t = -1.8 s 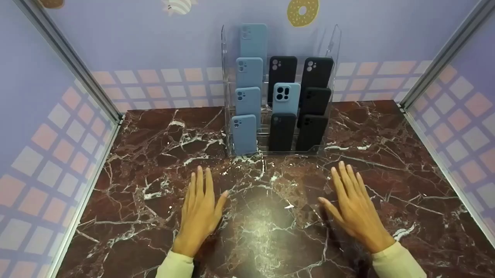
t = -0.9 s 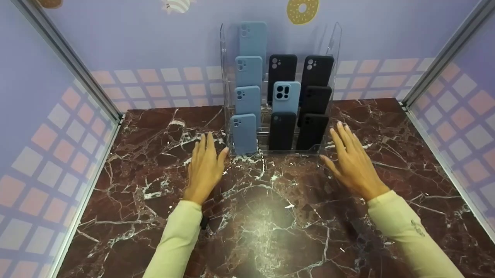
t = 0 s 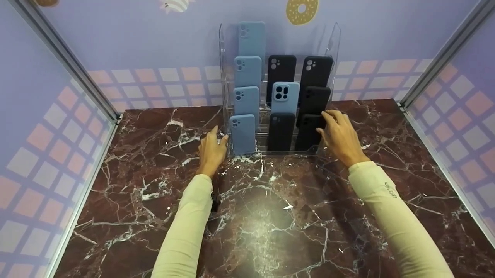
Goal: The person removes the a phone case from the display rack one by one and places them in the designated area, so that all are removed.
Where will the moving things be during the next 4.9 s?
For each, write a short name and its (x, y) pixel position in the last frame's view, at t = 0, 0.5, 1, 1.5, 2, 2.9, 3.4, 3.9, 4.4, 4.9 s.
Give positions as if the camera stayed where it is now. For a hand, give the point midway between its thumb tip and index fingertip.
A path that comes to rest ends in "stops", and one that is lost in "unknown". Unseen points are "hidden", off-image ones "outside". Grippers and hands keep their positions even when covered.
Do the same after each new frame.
black phone case: (310, 133) (310, 133) (309, 134) (312, 129) (315, 124) (279, 173) (269, 177) (261, 183) (258, 186) (258, 187)
right hand: (317, 117) (318, 115) (318, 116) (324, 112) (328, 105) (287, 147) (275, 151) (265, 155) (261, 158) (260, 159)

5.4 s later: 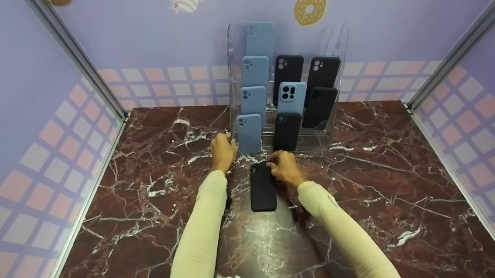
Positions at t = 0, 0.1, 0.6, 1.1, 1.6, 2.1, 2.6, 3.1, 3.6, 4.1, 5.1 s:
black phone case: (287, 132) (287, 132) (287, 132) (287, 132) (287, 132) (287, 132) (287, 132) (287, 133) (287, 134) (290, 126) (297, 151)
right hand: (265, 159) (265, 158) (266, 159) (269, 152) (287, 128) (297, 115) (294, 114) (294, 116) (296, 116) (302, 110) (305, 129)

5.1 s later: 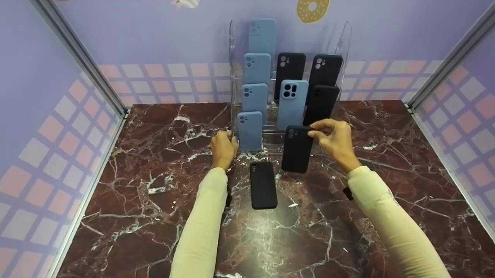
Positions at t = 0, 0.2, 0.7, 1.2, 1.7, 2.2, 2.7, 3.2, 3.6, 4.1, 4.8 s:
black phone case: (298, 149) (297, 157) (294, 171) (292, 177) (291, 180) (290, 182) stops
right hand: (307, 127) (306, 133) (301, 146) (298, 151) (295, 153) (294, 154) (293, 154) (290, 155) (289, 156) (289, 156) (278, 139)

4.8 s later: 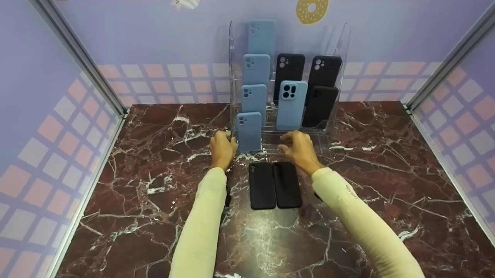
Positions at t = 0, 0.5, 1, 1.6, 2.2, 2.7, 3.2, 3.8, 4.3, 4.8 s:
light blue phone case: (249, 132) (249, 132) (249, 132) (249, 135) (249, 137) (250, 134) (254, 128) (284, 142) (306, 153) (318, 166)
right hand: (277, 139) (263, 120) (252, 116) (254, 117) (255, 121) (258, 117) (266, 112) (291, 121) (314, 129) (322, 140)

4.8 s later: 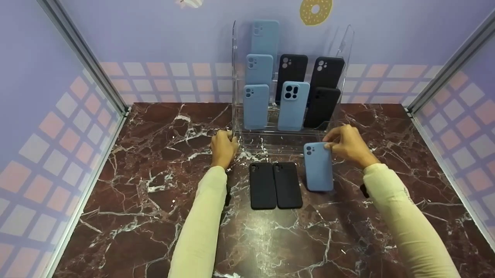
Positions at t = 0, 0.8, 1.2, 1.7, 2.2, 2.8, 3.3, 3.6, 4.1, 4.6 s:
light blue phone case: (319, 167) (316, 181) (313, 182) (311, 185) stops
right hand: (323, 141) (318, 153) (315, 156) (313, 158) (312, 159) (323, 133) (335, 97) (332, 91) (334, 91) (336, 96)

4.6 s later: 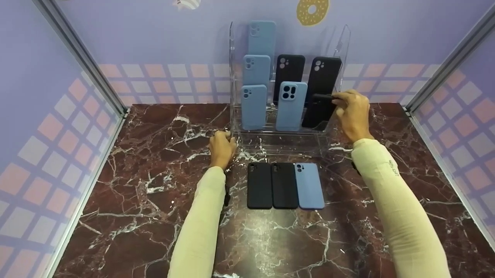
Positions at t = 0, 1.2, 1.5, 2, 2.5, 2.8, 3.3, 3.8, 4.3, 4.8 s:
black phone case: (319, 111) (333, 101) (336, 124) (343, 156) (342, 171) (341, 177) (337, 182) stops
right hand: (334, 95) (358, 85) (359, 105) (357, 133) (351, 146) (348, 149) (340, 153) (335, 156) stops

